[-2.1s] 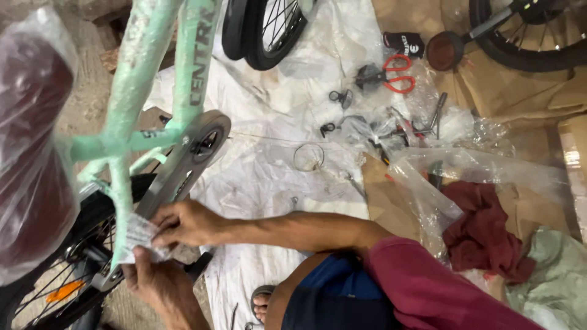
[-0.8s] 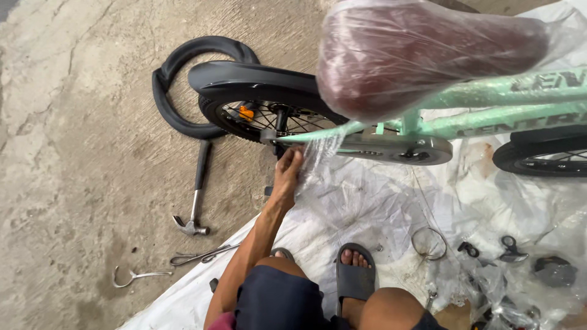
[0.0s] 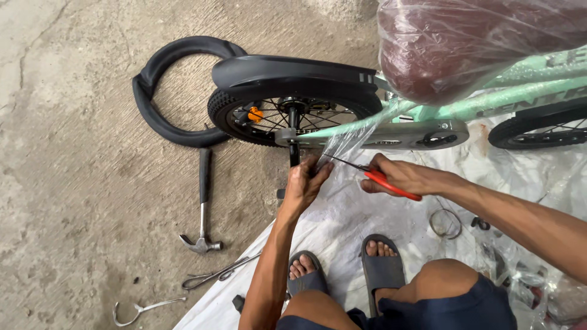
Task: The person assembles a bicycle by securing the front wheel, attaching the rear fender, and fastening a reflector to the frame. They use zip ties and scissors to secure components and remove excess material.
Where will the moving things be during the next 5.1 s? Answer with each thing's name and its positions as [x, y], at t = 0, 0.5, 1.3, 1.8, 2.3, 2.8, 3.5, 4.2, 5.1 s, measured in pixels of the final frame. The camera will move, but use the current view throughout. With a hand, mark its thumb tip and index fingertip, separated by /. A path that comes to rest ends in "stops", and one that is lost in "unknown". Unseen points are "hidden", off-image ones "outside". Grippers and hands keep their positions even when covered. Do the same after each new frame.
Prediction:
red-handled scissors: [376, 176] [371, 179] [399, 227] stops
strip of clear plastic wrap: [339, 149] [340, 150] [341, 138] [343, 133] [349, 140] [363, 134] [346, 133] [345, 131] [338, 132]
left hand: [330, 167]/[325, 167] [331, 169]/[325, 173] [325, 172]/[311, 144] [315, 132]/[328, 126] [321, 156]/[331, 147] [346, 136]/[351, 125] [325, 147]/[333, 135] [336, 148]/[332, 133] [313, 142]/[313, 135]
right hand: [366, 187]/[379, 176] [360, 190]/[376, 176] [393, 215]/[388, 192] [379, 121]/[367, 117] [377, 146]/[378, 143] [370, 149]/[382, 132] [360, 160]/[353, 128] [361, 161]/[345, 131] [366, 139]/[346, 125]

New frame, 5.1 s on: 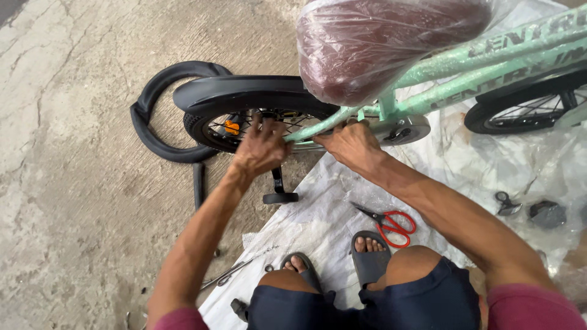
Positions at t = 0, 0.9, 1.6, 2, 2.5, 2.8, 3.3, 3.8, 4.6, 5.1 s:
strip of clear plastic wrap: [307, 136] [314, 132] [291, 139] [292, 139] [296, 141] [294, 139] [290, 134] [298, 138] [291, 141] [298, 137]
left hand: [283, 148]/[283, 141] [302, 129]/[302, 120] [284, 141]/[282, 138] [286, 146]/[285, 141] [294, 150]/[285, 142] [288, 152]/[283, 142] [291, 133]/[292, 114] [294, 132]/[290, 111] [285, 130]/[285, 125] [287, 143]/[289, 134]
right hand: [334, 140]/[313, 129] [335, 146]/[331, 132] [309, 129]/[303, 129] [312, 130]/[302, 116] [312, 130]/[309, 127] [307, 129]/[303, 124] [303, 127]/[299, 119] [309, 128]/[303, 124] [307, 144]/[305, 140] [380, 169]/[379, 166]

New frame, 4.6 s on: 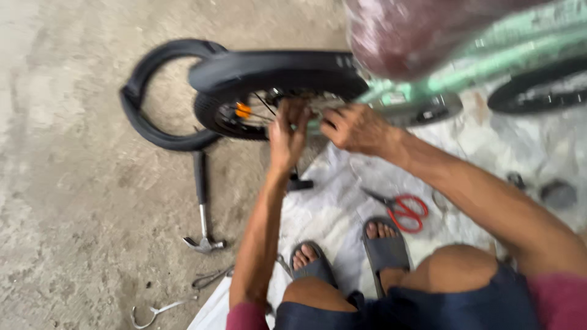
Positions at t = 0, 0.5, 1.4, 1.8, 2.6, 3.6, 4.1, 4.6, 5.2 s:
thin roll of clear tape: [444, 199] [444, 199] [393, 173] [344, 157] [344, 145] [346, 142] [347, 150] [347, 139] [352, 122]
strip of clear plastic wrap: [314, 125] [323, 120] [330, 116] [338, 114] [335, 114] [338, 111] [337, 113] stops
left hand: [308, 112]/[307, 107] [309, 126]/[311, 117] [313, 126]/[314, 116] [324, 122]/[324, 115] [327, 122]/[322, 110] [329, 121]/[328, 110] [325, 121]/[329, 111] [331, 120]/[322, 113] [331, 121]/[319, 116]
right hand: [333, 128]/[331, 123] [409, 152]/[409, 150] [403, 185]/[398, 172] [352, 153]/[344, 147] [341, 134]/[335, 131] [335, 124]/[332, 131] [346, 151]/[338, 153] [347, 139]/[340, 143] [359, 119]/[358, 109]

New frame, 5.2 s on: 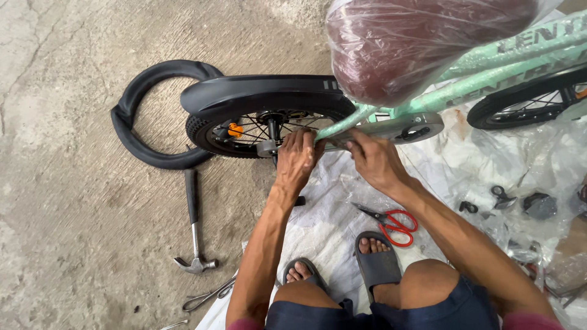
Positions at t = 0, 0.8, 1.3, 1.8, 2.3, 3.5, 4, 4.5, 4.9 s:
thin roll of clear tape: [344, 142] [335, 146] [332, 150] [295, 135] [285, 137] [336, 179] [336, 167] [325, 158] [329, 151]
left hand: [323, 141]/[312, 136] [322, 132]/[311, 124] [312, 127]/[311, 123] [284, 133]/[268, 131] [291, 147]/[289, 133] [328, 181]/[329, 181] [345, 178]/[342, 176] [357, 204]/[356, 202] [321, 146]/[316, 130]
right hand: [351, 140]/[350, 130] [332, 145]/[332, 148] [340, 167]/[334, 153] [304, 136]/[302, 125] [287, 137]/[291, 129] [343, 195]/[342, 193] [352, 177]/[345, 174] [323, 161]/[328, 154] [330, 150]/[328, 146]

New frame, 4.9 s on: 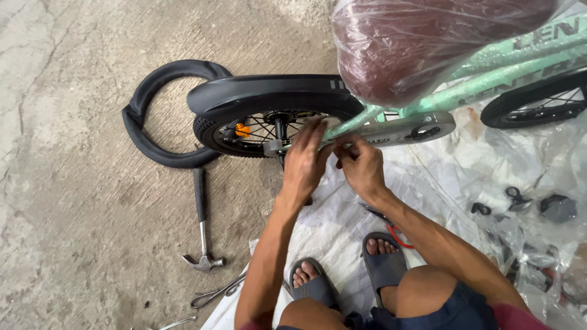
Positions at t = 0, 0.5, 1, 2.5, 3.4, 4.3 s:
thin roll of clear tape: [338, 150] hidden hidden hidden [279, 148] hidden
left hand: [329, 145]/[324, 128] [323, 143]/[327, 127] [325, 131]/[329, 122] [331, 127]/[314, 116] [282, 149]/[270, 140] [300, 139]/[298, 133]
right hand: [338, 149]/[337, 145] [346, 145]/[346, 141] [340, 137]/[346, 139] [364, 131]/[370, 132] [279, 128]/[274, 117] [282, 135]/[268, 119]

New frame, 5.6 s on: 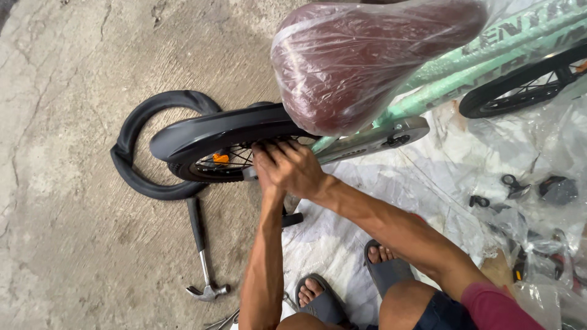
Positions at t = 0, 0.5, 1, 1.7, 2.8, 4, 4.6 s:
thin roll of clear tape: hidden hidden [272, 145] hidden hidden [311, 196] hidden
left hand: [270, 147]/[267, 137] [280, 150]/[275, 144] [286, 148]/[287, 144] [253, 176]/[265, 158] [299, 245]/[275, 240] [299, 165]/[292, 150] [279, 161]/[272, 156]
right hand: [265, 158]/[258, 145] [246, 162]/[227, 146] [288, 146]/[282, 139] [260, 198]/[250, 185] [269, 236]/[269, 225] [305, 166]/[303, 165] [378, 265]/[376, 253]

